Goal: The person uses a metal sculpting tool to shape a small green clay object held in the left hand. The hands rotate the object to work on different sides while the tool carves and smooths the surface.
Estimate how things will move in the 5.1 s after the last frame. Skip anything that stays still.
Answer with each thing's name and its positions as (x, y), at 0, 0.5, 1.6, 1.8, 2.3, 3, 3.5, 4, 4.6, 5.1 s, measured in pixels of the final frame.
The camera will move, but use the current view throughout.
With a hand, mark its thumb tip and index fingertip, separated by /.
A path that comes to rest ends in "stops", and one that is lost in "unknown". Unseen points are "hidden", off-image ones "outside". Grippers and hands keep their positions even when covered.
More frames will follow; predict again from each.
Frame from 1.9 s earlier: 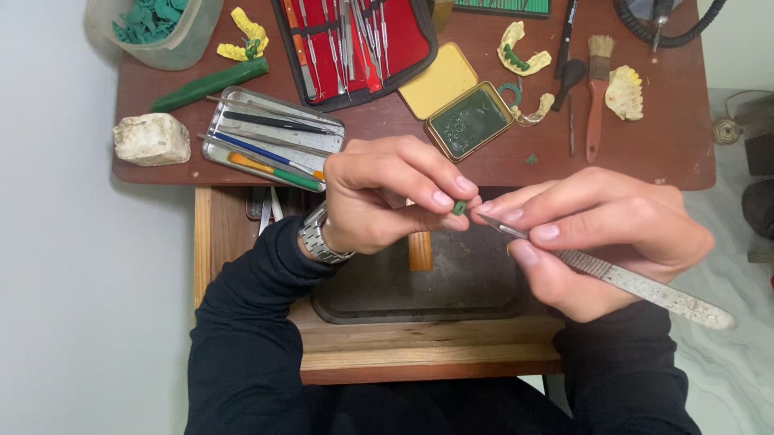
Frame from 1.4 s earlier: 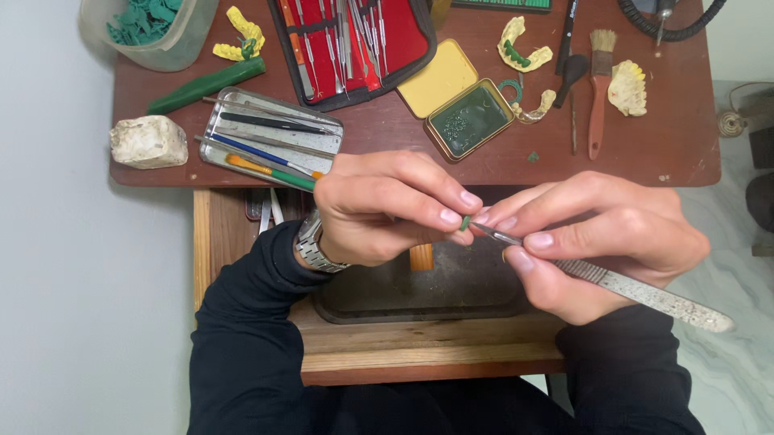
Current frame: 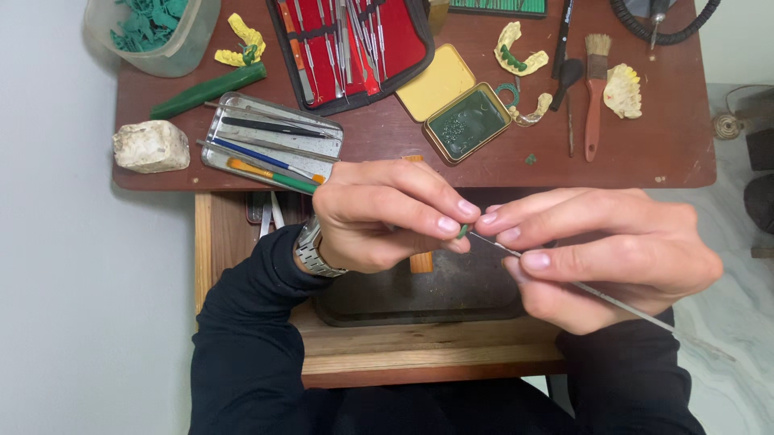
right hand: (508, 258)/(530, 262) (499, 272)/(522, 266) (501, 261)/(523, 266) (504, 260)/(522, 264) (501, 269)/(520, 270) (500, 270)/(518, 274) (500, 264)/(521, 269) (502, 262)/(523, 266) (494, 271)/(519, 266) (497, 275)/(519, 266)

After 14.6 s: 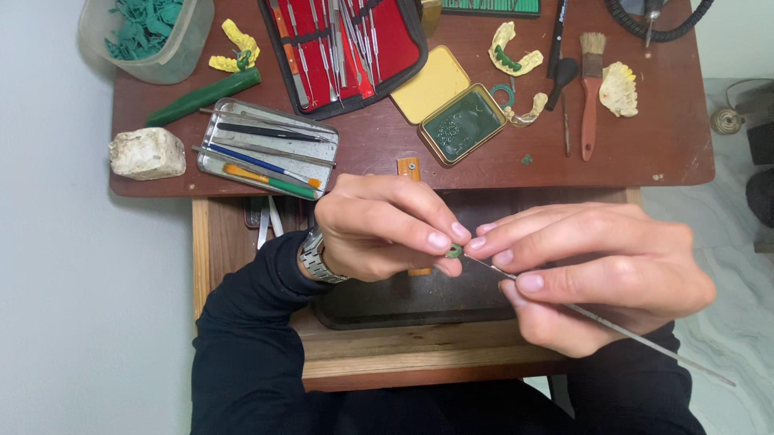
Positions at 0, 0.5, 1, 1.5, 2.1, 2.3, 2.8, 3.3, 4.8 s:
flat-handled metal sculpting scalpel: (596, 318) (593, 318) (592, 319) (591, 318) (592, 318) (593, 315) (594, 316) (604, 303) (587, 326)
right hand: (508, 278)/(521, 284) (495, 280)/(515, 286) (492, 274)/(514, 286) (494, 270)/(513, 282) (495, 270)/(511, 282) (496, 270)/(512, 282) (496, 270)/(514, 282) (509, 287)/(526, 278) (503, 274)/(522, 287)

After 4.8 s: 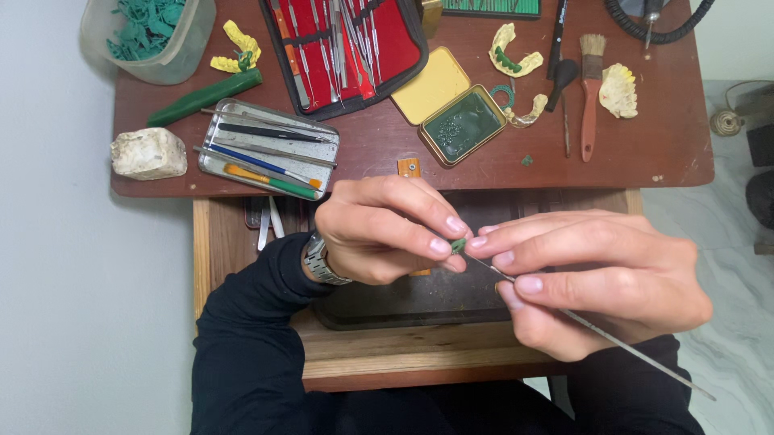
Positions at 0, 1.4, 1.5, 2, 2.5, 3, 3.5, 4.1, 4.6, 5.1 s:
flat-handled metal sculpting scalpel: (588, 325) (599, 314) (599, 316) stops

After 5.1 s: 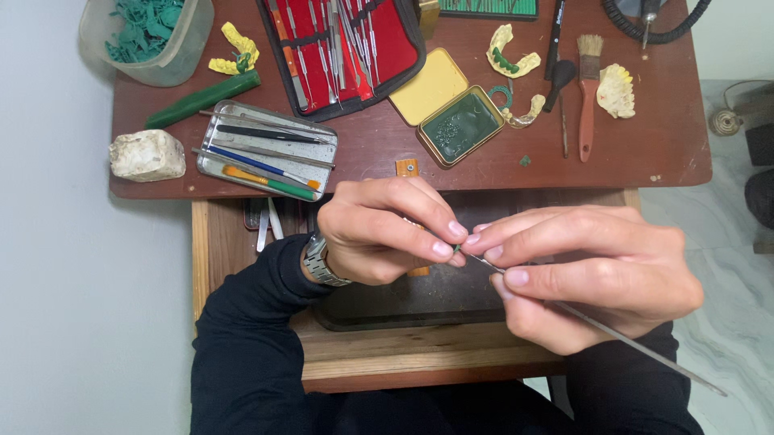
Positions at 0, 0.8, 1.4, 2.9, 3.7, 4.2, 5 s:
left hand: (453, 262)/(447, 254) (449, 263)/(445, 255) (452, 263)/(446, 255) (453, 267)/(447, 256) (455, 267)/(446, 256) (454, 269)/(444, 258) (458, 278)/(443, 250)

